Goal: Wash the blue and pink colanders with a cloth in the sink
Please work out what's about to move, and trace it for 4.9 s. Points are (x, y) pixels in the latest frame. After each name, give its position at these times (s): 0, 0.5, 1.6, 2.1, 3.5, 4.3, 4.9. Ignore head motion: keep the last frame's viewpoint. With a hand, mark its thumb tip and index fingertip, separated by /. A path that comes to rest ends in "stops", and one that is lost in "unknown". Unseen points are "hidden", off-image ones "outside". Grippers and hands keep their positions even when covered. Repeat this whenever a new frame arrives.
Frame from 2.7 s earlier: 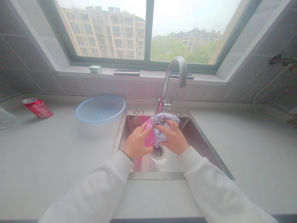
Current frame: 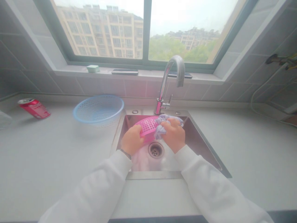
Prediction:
light purple cloth: (163, 125) (166, 127) (158, 130) (164, 127) (160, 127) (159, 128) (163, 127)
left hand: (140, 135)/(142, 135) (136, 134)/(134, 137) (141, 136)/(143, 137) (135, 133)/(133, 139) (141, 133)/(140, 138) (142, 135)/(142, 140) (141, 134)/(143, 135)
right hand: (163, 131)/(159, 125) (168, 128)/(164, 122) (159, 134)/(155, 129) (166, 128)/(163, 125) (160, 132)/(158, 126) (160, 133)/(158, 127) (165, 129)/(162, 126)

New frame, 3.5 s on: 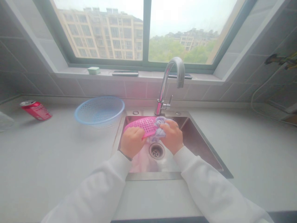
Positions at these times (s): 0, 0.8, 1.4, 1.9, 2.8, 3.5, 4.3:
light purple cloth: (160, 128) (160, 129) (163, 127) (168, 131) (169, 131) (163, 130) (162, 128)
left hand: (142, 134)/(141, 139) (143, 136)/(142, 141) (142, 135)/(143, 135) (133, 131)/(133, 135) (135, 127)/(137, 121) (137, 133)/(144, 124) (139, 134)/(144, 123)
right hand: (161, 133)/(158, 127) (161, 134)/(158, 127) (165, 130)/(163, 126) (169, 124)/(169, 125) (170, 123)/(169, 123) (166, 130)/(163, 124) (165, 133)/(161, 126)

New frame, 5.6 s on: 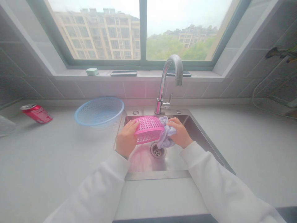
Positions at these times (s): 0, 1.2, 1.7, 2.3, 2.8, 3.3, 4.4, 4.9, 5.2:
left hand: (134, 132)/(140, 123) (132, 125)/(133, 120) (136, 133)/(144, 124) (134, 129)/(135, 118) (136, 129)/(138, 121) (137, 133)/(140, 120) (137, 133)/(143, 123) (136, 130)/(137, 119) (137, 130)/(140, 122)
right hand: (168, 131)/(163, 127) (172, 125)/(170, 124) (168, 135)/(160, 129) (171, 129)/(168, 125) (170, 131)/(166, 125) (169, 134)/(164, 129) stops

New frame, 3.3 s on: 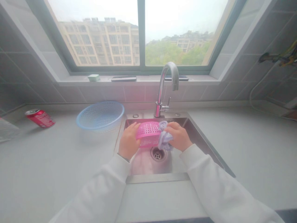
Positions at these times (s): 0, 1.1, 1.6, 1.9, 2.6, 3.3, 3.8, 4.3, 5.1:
light purple cloth: (164, 136) (165, 136) (168, 135) (165, 136) (171, 134) (170, 137) (167, 135) (171, 135) (167, 135)
left hand: (137, 136)/(140, 123) (136, 135)/(143, 126) (135, 133)/(137, 122) (136, 133)/(139, 125) (132, 131)/(133, 120) (133, 129)/(133, 124) (135, 133)/(138, 124) (128, 127)/(129, 123) (136, 133)/(140, 126)
right hand: (168, 136)/(163, 132) (168, 135)/(163, 130) (168, 134)/(165, 130) (167, 135)/(163, 130) (171, 130)/(169, 128) (171, 128)/(170, 129) (169, 134)/(165, 130) (171, 128)/(171, 128) (170, 135)/(165, 130)

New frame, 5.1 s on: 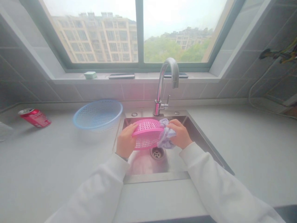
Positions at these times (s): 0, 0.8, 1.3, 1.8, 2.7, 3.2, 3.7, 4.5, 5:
pink plastic colander: (148, 134) (147, 130) (145, 121) (151, 127) (164, 138) (164, 133) (164, 133) (160, 134) (155, 132)
light purple cloth: (166, 134) (172, 133) (163, 135) (153, 137) (155, 131) (155, 127) (163, 123) (154, 150) (166, 132)
left hand: (135, 132)/(139, 125) (130, 127)/(129, 119) (129, 126)/(126, 118) unknown
right hand: (169, 134)/(164, 129) (172, 127)/(171, 125) unknown

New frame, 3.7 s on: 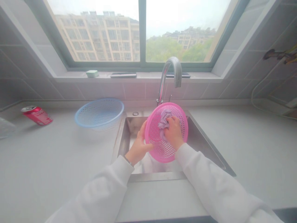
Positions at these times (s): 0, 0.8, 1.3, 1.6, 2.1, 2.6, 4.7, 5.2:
pink plastic colander: (166, 133) (161, 134) (157, 131) (141, 112) (135, 110) (145, 114) (102, 113) (102, 113)
blue plastic colander: (100, 114) (100, 114) (100, 114) (100, 114) (100, 114) (100, 114) (118, 94) (151, 117)
light purple cloth: (165, 122) (155, 149) (167, 131) (168, 127) (167, 131) (168, 142) hidden (191, 144)
left hand: (157, 146)/(149, 120) (148, 137)/(139, 120) (151, 138)/(139, 120) (136, 133)/(117, 115) (121, 122)/(113, 114) (134, 124)/(127, 113) (116, 121)/(117, 120) (142, 133)/(143, 131)
right hand: (166, 128)/(164, 121) (160, 149)/(155, 150) (169, 132)/(166, 130) (170, 125)/(170, 123) (167, 127)/(166, 123) (163, 126)/(161, 124) unknown

